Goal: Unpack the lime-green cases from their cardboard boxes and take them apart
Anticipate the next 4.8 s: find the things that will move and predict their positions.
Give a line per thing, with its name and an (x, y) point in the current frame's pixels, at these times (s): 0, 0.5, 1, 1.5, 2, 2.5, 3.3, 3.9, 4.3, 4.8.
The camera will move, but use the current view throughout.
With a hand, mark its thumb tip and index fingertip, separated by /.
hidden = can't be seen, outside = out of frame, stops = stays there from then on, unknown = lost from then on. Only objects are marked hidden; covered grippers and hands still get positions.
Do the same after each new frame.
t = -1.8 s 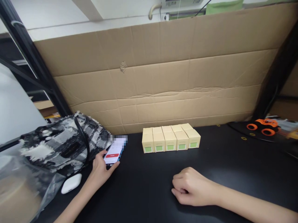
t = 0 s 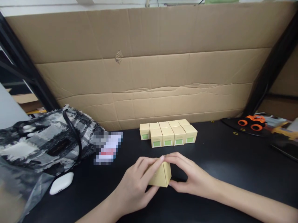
small tan cardboard box with green label: (161, 175) (156, 173) (160, 176) (151, 163) (149, 157) (158, 170) (157, 180) (205, 126) (205, 127) (204, 128)
lime-green case with clear base: hidden hidden (161, 173) (178, 157) (178, 160) stops
left hand: (155, 181)/(166, 159) (150, 183)/(157, 162) (158, 181)/(158, 189) (148, 170)/(144, 164) (147, 153)/(141, 147) (155, 167)/(153, 164) (160, 170)/(145, 162) (149, 158)/(143, 156) (152, 160)/(149, 162) (150, 161)/(149, 163)
right hand: (172, 180)/(162, 162) (180, 192)/(174, 188) (171, 183)/(165, 175) (184, 145)/(182, 150) (177, 167)/(170, 152) (175, 183)/(169, 179) (173, 205)/(159, 199) (209, 126)/(207, 126) (215, 125)/(201, 123) (156, 145)/(158, 137)

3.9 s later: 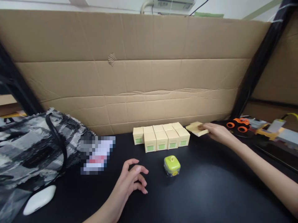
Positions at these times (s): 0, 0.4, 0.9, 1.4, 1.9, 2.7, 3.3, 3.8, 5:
small tan cardboard box with green label: (197, 129) (197, 130) (193, 135) stops
small tan cardboard box with green label: (150, 143) (150, 143) (149, 147) (149, 181) (149, 183) (143, 178) (149, 185) (147, 188) (139, 165)
lime-green case with clear base: hidden hidden hidden hidden hidden hidden (147, 179) (155, 175) (157, 170)
left hand: (143, 165)/(136, 162) (145, 168)/(143, 169) (143, 169)/(142, 171) (152, 193)/(149, 164) (154, 197)/(151, 168) (143, 186)/(145, 161) (147, 192)/(151, 182) (145, 190)/(147, 179) (139, 169)/(135, 161)
right hand: (201, 129)/(199, 130) (206, 128)/(194, 126) (150, 150)/(152, 142) (155, 192)/(148, 172) (159, 191)/(159, 189) (162, 208)/(161, 201) (158, 188)/(155, 178) (165, 171)/(163, 173) (162, 191)/(149, 183)

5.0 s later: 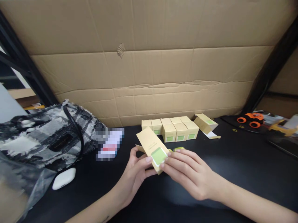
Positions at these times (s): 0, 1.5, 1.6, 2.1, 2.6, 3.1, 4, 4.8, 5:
small tan cardboard box with green label: (154, 151) (160, 165) (160, 170) (204, 115) (207, 124) (203, 120) (197, 120) stops
small tan cardboard box with green label: (169, 134) (169, 134) (169, 134) (169, 134) (169, 134) (169, 134) (170, 134) (168, 166) (164, 166)
lime-green case with clear base: (180, 151) (180, 151) (180, 151) (180, 151) (180, 151) (180, 151) (148, 144) stops
lime-green case with clear base: (170, 152) (170, 152) (170, 152) (170, 152) (170, 152) (170, 152) (139, 144) stops
left hand: (151, 155)/(146, 149) (159, 160)/(165, 157) (161, 162)/(165, 156) (149, 149)/(156, 145) (157, 162)/(162, 161) (166, 173)/(158, 147) (152, 152)/(153, 141) (163, 178)/(164, 154) (158, 176)/(166, 154)
right hand: (176, 174)/(162, 168) (172, 196)/(160, 193) (171, 202)/(161, 200) (217, 122)/(206, 115) (210, 128)/(206, 126) (206, 117)/(205, 118) (169, 136)/(164, 127) (178, 175)/(163, 153) (177, 173)/(163, 152)

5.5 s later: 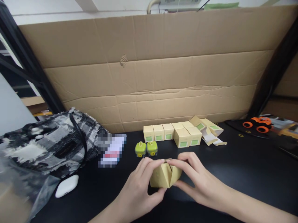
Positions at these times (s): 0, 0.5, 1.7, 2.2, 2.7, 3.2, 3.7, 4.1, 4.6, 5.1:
small tan cardboard box with green label: (165, 176) (159, 174) (169, 182) (172, 189) (167, 178) (159, 168) (157, 166) (158, 169) (157, 167) (161, 171)
lime-green case with clear base: hidden (161, 170) (173, 146) (162, 146) stops
left hand: (159, 185)/(166, 162) (158, 184)/(156, 169) (161, 192)/(167, 178) (167, 205)/(169, 178) (159, 187)/(160, 171) (159, 166)/(148, 157) (157, 167)/(166, 166) (153, 160)/(162, 163) (153, 160)/(162, 158) (159, 164)/(162, 164)
right hand: (178, 178)/(168, 163) (184, 185)/(178, 187) (181, 141)/(179, 142) (161, 143)/(159, 140) (170, 151)/(166, 150) (177, 198)/(169, 187) (181, 185)/(169, 179) (180, 196)/(175, 194) (176, 180)/(169, 174) (178, 209)/(167, 198)

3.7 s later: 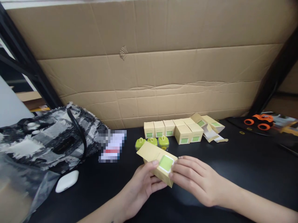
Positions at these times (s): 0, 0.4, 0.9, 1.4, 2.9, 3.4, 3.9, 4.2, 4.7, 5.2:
small tan cardboard box with green label: (160, 163) (160, 166) (160, 164) (164, 167) (228, 126) stops
small tan cardboard box with green label: (183, 135) (183, 135) (183, 135) (183, 135) (183, 135) (184, 135) (176, 177) (170, 178) (164, 175) (165, 179)
left hand: (158, 163)/(167, 162) (154, 156)/(163, 159) (154, 156)/(163, 154) (160, 161)/(163, 160) (158, 163)/(166, 164) (163, 172)/(168, 166) (172, 195)/(164, 157) (165, 188)/(173, 165) (158, 182)/(164, 155) (163, 190)/(164, 181)
right hand: (185, 182)/(171, 175) (183, 193)/(177, 191) (179, 177)/(171, 170) (181, 205)/(169, 194) (234, 125)/(220, 120) (183, 137)/(182, 130) (180, 188)/(172, 163) (181, 188)/(170, 164) (183, 190)/(180, 165) (181, 189)/(172, 181)

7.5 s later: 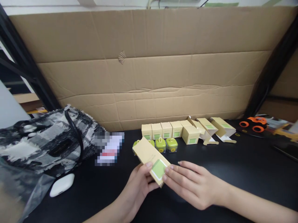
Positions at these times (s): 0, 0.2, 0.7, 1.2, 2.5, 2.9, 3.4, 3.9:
small tan cardboard box with green label: (153, 162) (152, 164) (155, 176) (162, 173) (211, 120) stops
small tan cardboard box with green label: (191, 135) (191, 135) (191, 135) (191, 135) (190, 135) (191, 149) (172, 191) (171, 190)
left hand: (152, 161)/(160, 161) (151, 160)/(160, 160) (155, 160)/(152, 157) (155, 162)/(153, 154) (172, 196)/(172, 197) (165, 179)/(166, 178) (171, 200)/(174, 164) (162, 195)/(173, 165)
right hand: (179, 190)/(164, 180) (178, 189)/(164, 181) (168, 202)/(155, 193) (170, 185)/(159, 178) (189, 136)/(186, 126) (191, 155)/(186, 140) (179, 205)/(172, 176) (184, 206)/(183, 184)

